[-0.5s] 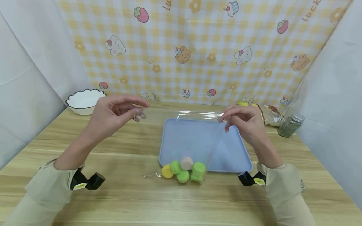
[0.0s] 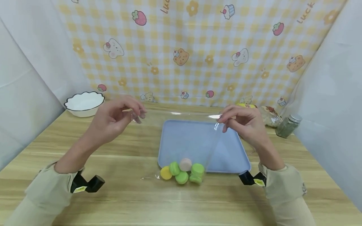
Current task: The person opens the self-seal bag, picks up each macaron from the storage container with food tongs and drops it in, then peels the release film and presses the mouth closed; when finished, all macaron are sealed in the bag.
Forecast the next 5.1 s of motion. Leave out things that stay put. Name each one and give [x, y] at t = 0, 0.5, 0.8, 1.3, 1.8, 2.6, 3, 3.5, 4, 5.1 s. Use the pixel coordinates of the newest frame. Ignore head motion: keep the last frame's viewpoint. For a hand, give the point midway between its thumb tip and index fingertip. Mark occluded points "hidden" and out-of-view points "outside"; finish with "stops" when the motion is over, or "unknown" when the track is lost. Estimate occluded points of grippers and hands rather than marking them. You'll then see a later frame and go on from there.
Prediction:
left hand: [134, 115] [135, 120] [136, 118] [136, 118] [135, 120] [138, 120] [139, 120] [136, 121] [153, 116] [138, 120]
right hand: [222, 121] [221, 125] [222, 126] [223, 124] [223, 123] [223, 122] [218, 125] [220, 122] [172, 119] [209, 130]

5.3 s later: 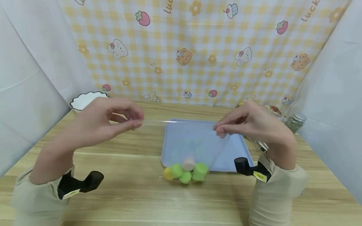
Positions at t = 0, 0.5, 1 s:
clear self-seal bag of macarons: [178, 153] [161, 160] [138, 155]
left hand: [137, 124] [108, 122] [110, 112]
right hand: [216, 132] [203, 134] [164, 119]

